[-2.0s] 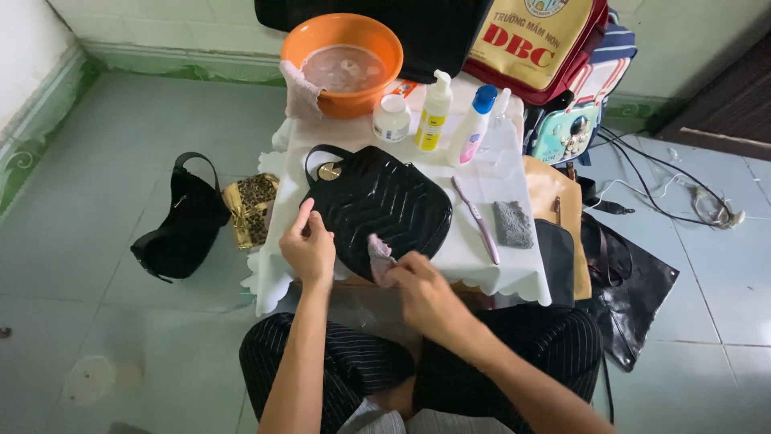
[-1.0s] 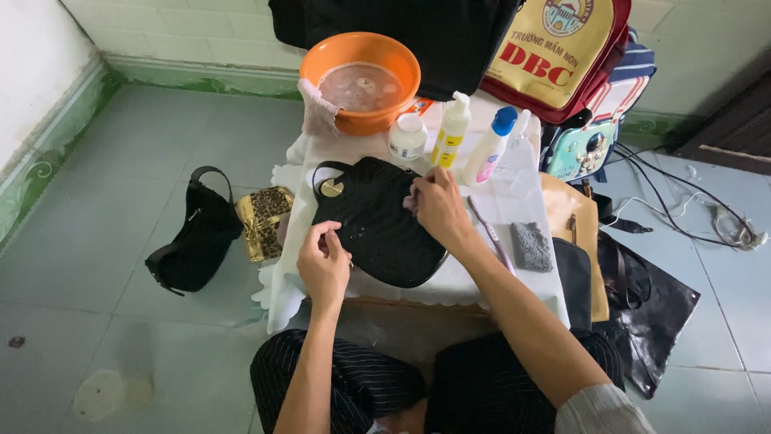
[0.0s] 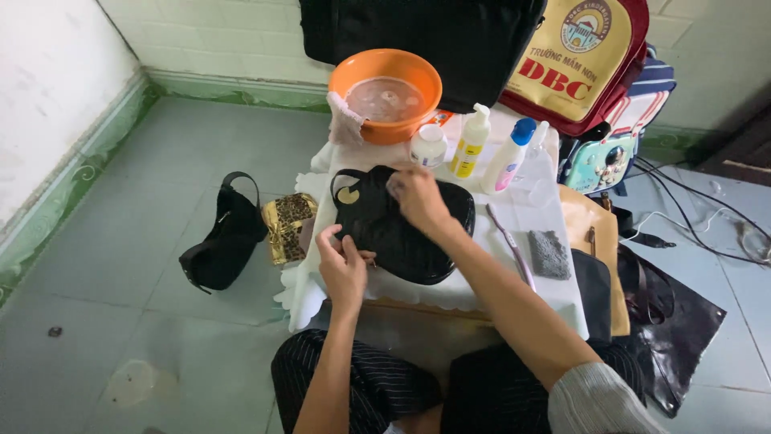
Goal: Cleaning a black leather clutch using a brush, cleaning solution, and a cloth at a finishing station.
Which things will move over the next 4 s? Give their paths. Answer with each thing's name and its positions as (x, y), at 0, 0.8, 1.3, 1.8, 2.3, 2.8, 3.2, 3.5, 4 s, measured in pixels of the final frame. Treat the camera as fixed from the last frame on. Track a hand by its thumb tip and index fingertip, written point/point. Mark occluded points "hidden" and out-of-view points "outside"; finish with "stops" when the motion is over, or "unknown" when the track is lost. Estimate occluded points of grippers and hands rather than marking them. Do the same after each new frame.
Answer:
black quilted leather clutch: (402, 224) (402, 222) (415, 227) (419, 221) (407, 227) (398, 214) (400, 211) (402, 213) (407, 220)
pink and grey cloth: (395, 187) (446, 245) (457, 228) (387, 285) (451, 222) (380, 179) (334, 217) (358, 234) (392, 210)
left hand: (348, 238)/(343, 227) (349, 239)/(363, 231) (354, 238)/(369, 230) (351, 238)/(366, 229) (351, 237)/(362, 228) (350, 231)/(343, 223) (343, 241)/(336, 219) (341, 242)/(335, 224) (351, 235)/(342, 232)
right hand: (392, 190)/(385, 186) (450, 249)/(439, 248) (459, 230)/(446, 221) (402, 282)/(389, 266) (451, 223)/(445, 211) (378, 186)/(373, 170) (335, 226)/(326, 215) (359, 241)/(348, 235) (395, 216)/(379, 213)

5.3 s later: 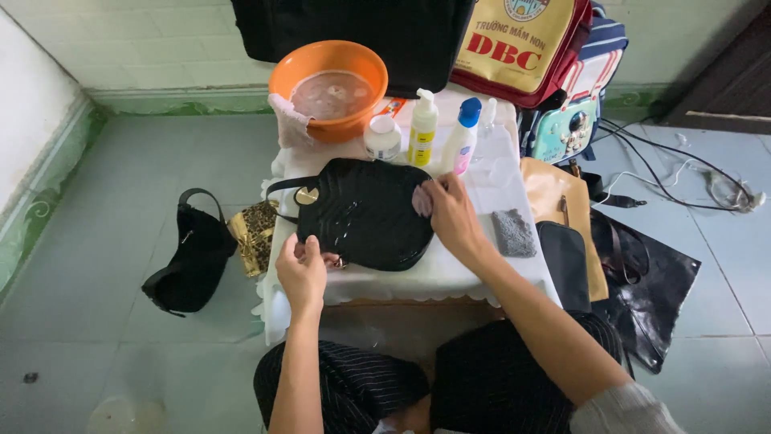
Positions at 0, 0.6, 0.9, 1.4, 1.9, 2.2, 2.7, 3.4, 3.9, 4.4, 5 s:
pink and grey cloth: (422, 200) (403, 250) (406, 262) (407, 233) (395, 230) (389, 218) (380, 217) (353, 168) (332, 118) (347, 132) (331, 132)
left hand: (323, 238)/(308, 235) (303, 227)/(296, 221) (312, 214)/(296, 220) (387, 227)/(385, 226) (375, 207)/(379, 220) (369, 204)/(370, 206) (370, 223)/(370, 221) (322, 163)/(317, 155) (308, 96)/(303, 80) (341, 131)/(340, 121) (401, 153)/(370, 128)
right hand: (432, 197)/(423, 190) (416, 261)/(413, 258) (413, 262)/(415, 262) (388, 249)/(406, 222) (390, 247)/(403, 193) (395, 226)/(393, 207) (404, 214)/(394, 207) (373, 149)/(370, 139) (356, 105)/(358, 89) (426, 153)/(417, 140) (480, 248)/(493, 240)

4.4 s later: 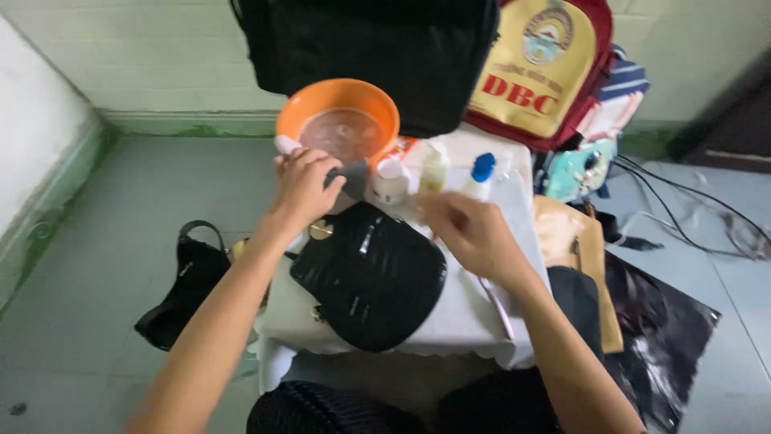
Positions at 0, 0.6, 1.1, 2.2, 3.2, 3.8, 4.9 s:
pink and grey cloth: (349, 180) (329, 179) stops
small white jar: (389, 182) (391, 180) (395, 184) (345, 273) (355, 259) (390, 191) (383, 193)
purple and white toothbrush: (496, 307) (495, 287) (499, 289) (403, 330) (447, 312) (551, 298) (421, 283)
left hand: (343, 178)/(342, 168) (405, 198)/(374, 171) (412, 202)/(381, 170) (342, 277)/(345, 255) (368, 273)/(345, 231) (408, 208)/(370, 178) (299, 267)/(274, 268)
right hand: (431, 217)/(422, 201) (488, 313)/(502, 303) (496, 313)/(507, 310) (431, 345)/(428, 322) (481, 315)/(459, 330) (571, 325)/(543, 323) (437, 284)/(437, 283)

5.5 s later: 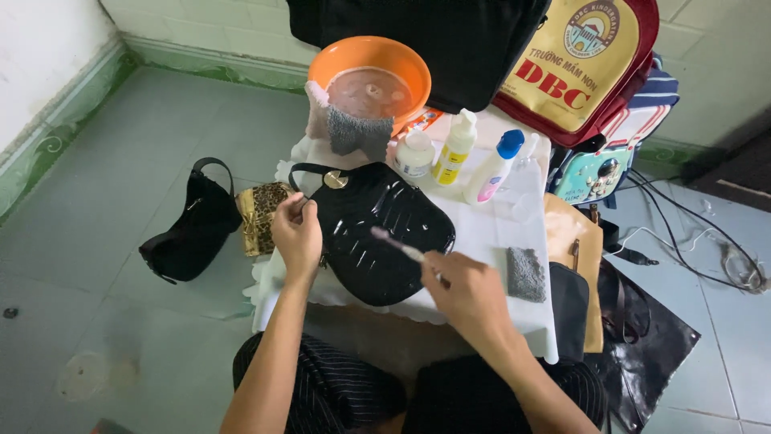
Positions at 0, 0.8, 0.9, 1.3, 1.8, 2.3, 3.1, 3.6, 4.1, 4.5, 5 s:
purple and white toothbrush: (408, 251) (368, 214) (375, 212) (396, 198) (402, 205) (385, 213) (355, 202) (343, 212) (335, 241) (355, 234) (366, 220)
left hand: (310, 201)/(302, 196) (310, 215)/(305, 191) (311, 216)/(305, 192) (314, 220)/(306, 193) (318, 222)/(305, 194) (317, 217)/(309, 191) (309, 215)/(321, 210) (313, 217)/(325, 215) (309, 216)/(318, 226) (325, 231)/(332, 222) (313, 225)/(327, 206)
right hand: (425, 261)/(426, 262) (383, 226)/(383, 225) (389, 222)/(390, 220) (408, 214)/(410, 209) (413, 221)/(417, 223) (396, 233)/(399, 236) (368, 228)/(370, 223) (363, 233)/(366, 238) (359, 257)/(360, 258) (374, 260)/(371, 251) (385, 242)/(381, 233)

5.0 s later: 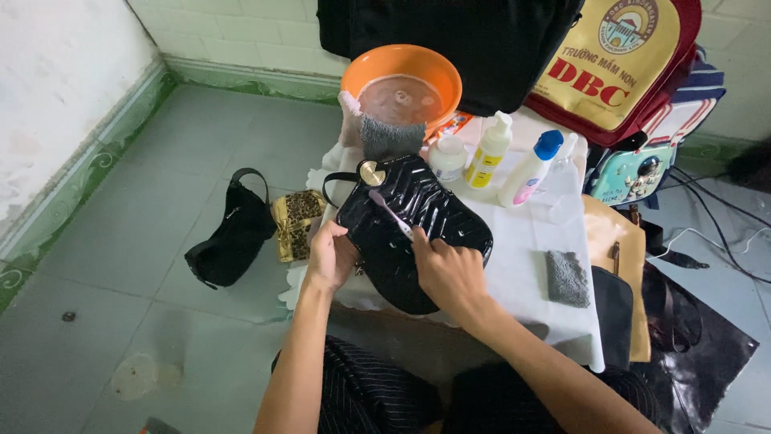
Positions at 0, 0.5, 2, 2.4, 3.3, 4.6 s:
purple and white toothbrush: (401, 224) (410, 209) (391, 223) (394, 224) (405, 236) (389, 234)
left hand: (348, 230)/(361, 211) (355, 222)/(351, 218) (352, 226)/(354, 191) (353, 229)/(355, 191) (360, 227)/(368, 198) (358, 233)/(366, 207)
right hand: (420, 246)/(416, 237) (424, 235)/(423, 228) (415, 238)/(420, 246) (419, 237)/(427, 242) (427, 248)/(428, 245) (407, 248)/(415, 256)

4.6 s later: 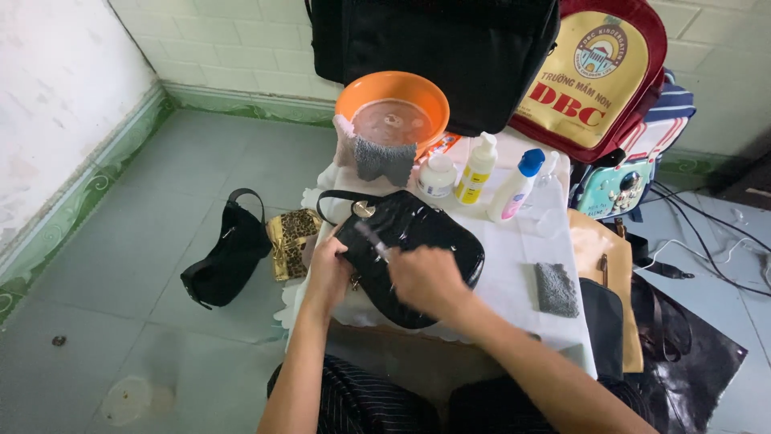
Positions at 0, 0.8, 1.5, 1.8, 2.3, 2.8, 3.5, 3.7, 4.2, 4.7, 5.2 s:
purple and white toothbrush: (379, 247) (401, 231) (383, 267) (408, 256) (374, 279) (382, 280) (396, 274) (423, 256) (413, 264) (435, 234) (421, 233)
right hand: (397, 260)/(406, 269) (411, 247)/(420, 251) (407, 288)/(405, 284) (422, 275)/(423, 275) (401, 293)/(391, 284) (407, 298)/(401, 289) (427, 279)/(415, 270) (440, 277)/(436, 265) (432, 291)/(427, 274) (447, 263)/(446, 247) (440, 263)/(435, 242)

